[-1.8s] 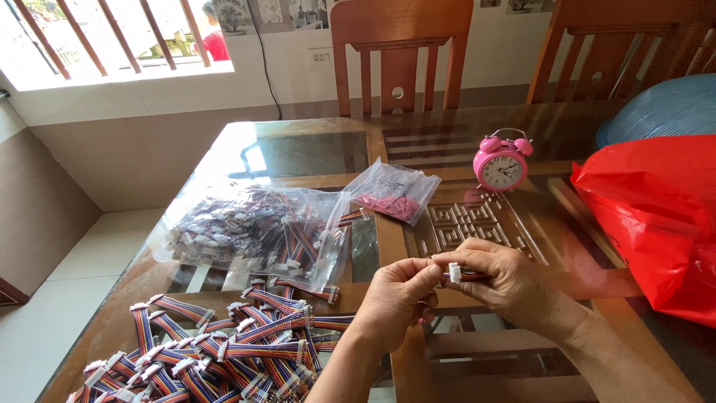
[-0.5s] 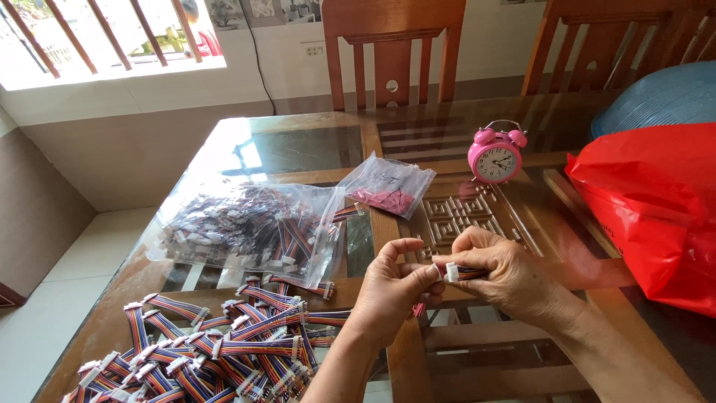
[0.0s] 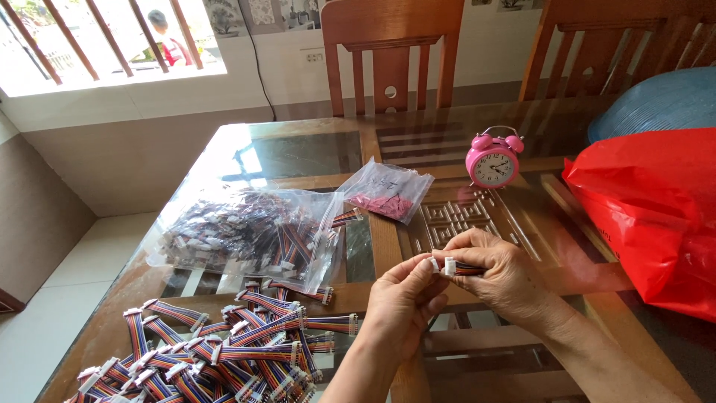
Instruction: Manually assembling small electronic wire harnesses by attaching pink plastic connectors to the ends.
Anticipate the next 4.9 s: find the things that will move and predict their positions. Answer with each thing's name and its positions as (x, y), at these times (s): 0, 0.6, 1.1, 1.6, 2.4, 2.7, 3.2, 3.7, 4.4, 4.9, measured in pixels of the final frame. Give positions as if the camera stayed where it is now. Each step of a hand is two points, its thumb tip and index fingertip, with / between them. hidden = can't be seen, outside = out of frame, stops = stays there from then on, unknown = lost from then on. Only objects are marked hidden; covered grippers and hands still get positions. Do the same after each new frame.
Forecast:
ribbon cable with large white plug: (461, 268) (453, 273) (451, 271) (452, 261) (444, 268) (446, 270) (447, 271) (446, 265) (428, 217) (338, 230)
left hand: (431, 262)/(436, 257) (425, 261)/(431, 261) (427, 263)/(429, 260) (422, 264)/(425, 260) (427, 262)/(429, 261) (431, 263)/(435, 262) (433, 265)/(438, 263) (421, 261)/(423, 259) (244, 325)/(259, 325) (283, 271)/(282, 212)
right hand: (441, 275)/(431, 255) (442, 280)/(426, 253) (439, 278)/(425, 255) (439, 276)/(433, 240) (447, 268)/(455, 277) (451, 271)/(455, 284) (451, 272)/(451, 284) (451, 263)/(449, 276) (417, 224)/(412, 227) (332, 244)/(332, 229)

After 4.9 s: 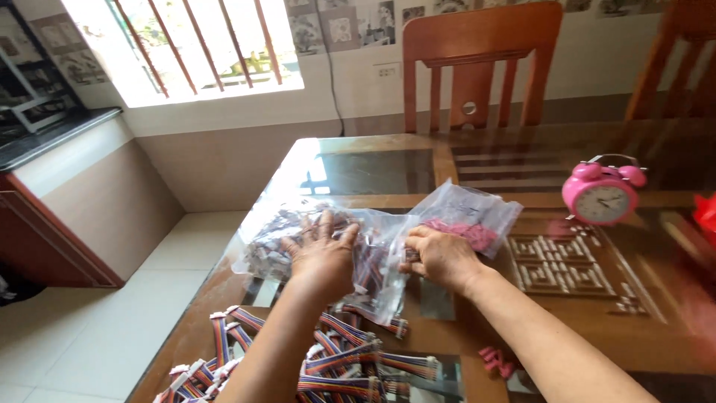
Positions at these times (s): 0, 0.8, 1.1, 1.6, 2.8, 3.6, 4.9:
ribbon cable with large white plug: (411, 254) (406, 253) (459, 254) (558, 260) (503, 264) (552, 311) (517, 360)
multicolored ribbon wire harness: hidden hidden hidden hidden hidden (503, 297) (490, 283)
bunch of ribbon wire harnesses: hidden (386, 268) (434, 269) (534, 282) (591, 296) stops
left hand: (353, 292)/(355, 231) (357, 281)/(336, 235) (357, 280)/(338, 234) (426, 313)/(419, 295) (397, 295)/(392, 287) (479, 281)/(485, 290) (452, 291)/(455, 282)
right hand: (403, 269)/(404, 252) (401, 282)/(404, 250) (466, 282)/(451, 256) (543, 283)/(535, 234) (512, 271)/(503, 267) (550, 319)/(534, 303) (518, 364)/(492, 351)

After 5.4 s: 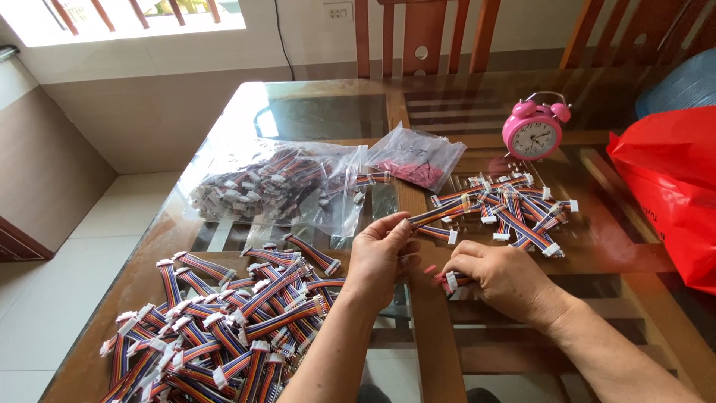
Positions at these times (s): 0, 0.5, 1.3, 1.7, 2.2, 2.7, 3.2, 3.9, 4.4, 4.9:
ribbon cable with large white plug: (460, 281) (487, 241) (495, 227) (493, 231) (479, 247) (469, 263) (479, 259) (480, 256) (483, 256) (469, 265)
multicolored ribbon wire harness: (436, 213) (453, 216) (464, 238) (459, 237) stops
left hand: (406, 222)/(408, 215) (423, 227)/(423, 221) (458, 237)/(460, 233) (451, 233)/(455, 234) (446, 233)/(443, 219) (449, 237)/(451, 230) stops
right hand: (456, 285)/(444, 276) (457, 244)/(453, 243) (468, 230)/(471, 218) (466, 236)/(458, 233) (474, 248)/(473, 238) (463, 255)/(468, 254) (458, 264)/(462, 244) (477, 257)/(457, 218) (483, 261)/(455, 217) (477, 259)/(452, 216)

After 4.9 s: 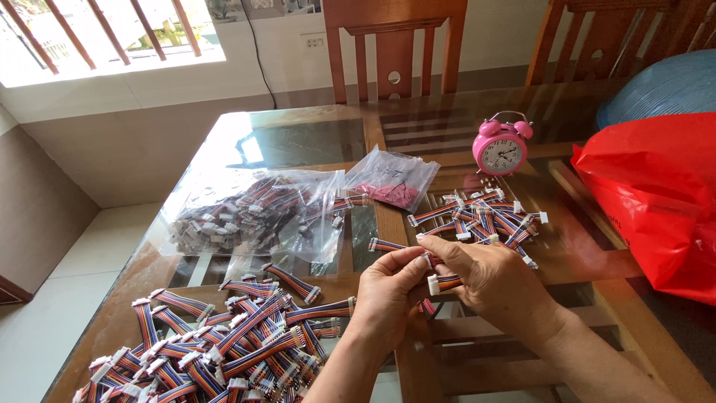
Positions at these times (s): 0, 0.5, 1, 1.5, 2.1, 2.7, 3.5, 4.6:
ribbon cable with large white plug: (445, 283) (448, 277) (460, 257) (458, 257) (464, 257) (463, 229) (442, 260) (429, 254)
multicolored ribbon wire harness: (434, 260) (433, 261) (435, 252) (437, 252) (440, 254) (445, 245) (434, 259) hidden
small pink plastic connector: (431, 260) (431, 256) (431, 252) (434, 252) (435, 254) (422, 247) hidden hidden
left hand: (425, 258)/(425, 251) (425, 260)/(426, 254) (425, 251)/(425, 244) (427, 251)/(427, 245) (429, 254)/(430, 249) (417, 245)/(420, 239) (433, 255)/(438, 249) (354, 259)/(362, 231)
right hand: (454, 277)/(424, 237) (459, 277)/(425, 234) (437, 264)/(427, 246) (440, 266)/(431, 251) (437, 265)/(426, 249) (461, 235)/(458, 238) (447, 259)/(450, 263) (425, 262)/(432, 266)

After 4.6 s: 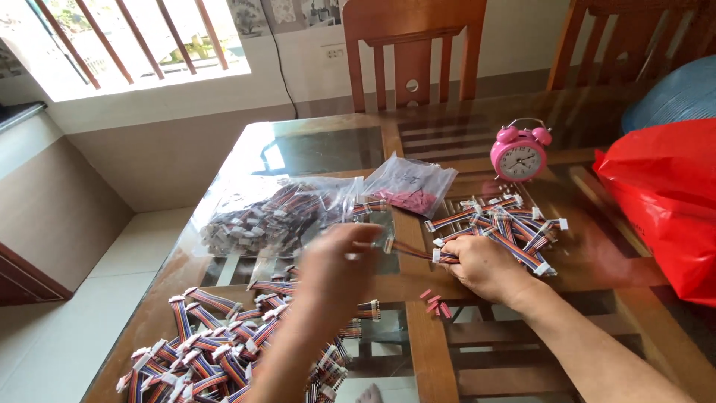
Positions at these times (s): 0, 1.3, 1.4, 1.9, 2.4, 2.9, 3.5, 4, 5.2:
ribbon cable with large white plug: (445, 257) (440, 283) (436, 287) (433, 282) (464, 232) (452, 247) (463, 252) stops
multicolored ribbon wire harness: (409, 250) (410, 243) (409, 238) (414, 232) (429, 246) (432, 246) (442, 253) stops
left hand: (371, 260)/(380, 233) (384, 236)/(378, 219) (384, 236)/(377, 220) (395, 240)/(381, 234) (420, 247)/(411, 242) (429, 245)/(429, 238) (437, 252)/(438, 249) (435, 251)/(437, 247) (437, 257)/(444, 253)
right hand: (441, 265)/(448, 269) (431, 294)/(426, 290) (432, 297)/(425, 292) (438, 285)/(435, 278) (440, 250)/(433, 239) (439, 254)/(434, 242) (446, 261)/(436, 241) (445, 258)/(434, 238) (444, 264)/(435, 248)

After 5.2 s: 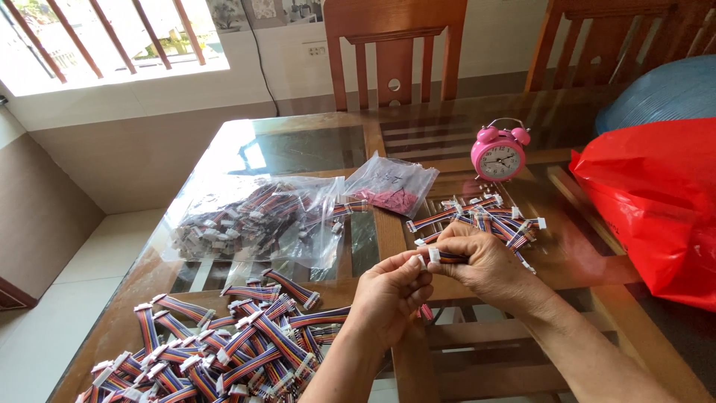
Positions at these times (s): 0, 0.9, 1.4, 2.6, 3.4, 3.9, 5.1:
ribbon cable with large white plug: (445, 257) (442, 260) (439, 238) (436, 266) (438, 269) (458, 249) (436, 262)
left hand: (420, 260)/(426, 255) (416, 260)/(421, 256) (409, 256)/(410, 254) (421, 263)/(423, 261) (426, 266)/(428, 263) (422, 265)/(423, 264) (423, 259)/(425, 258)
right hand: (427, 267)/(417, 250) (420, 270)/(417, 261) (440, 242)/(435, 249) (443, 261)/(448, 276) (446, 262)/(449, 279) (452, 267)/(446, 258) (440, 258)/(448, 271)

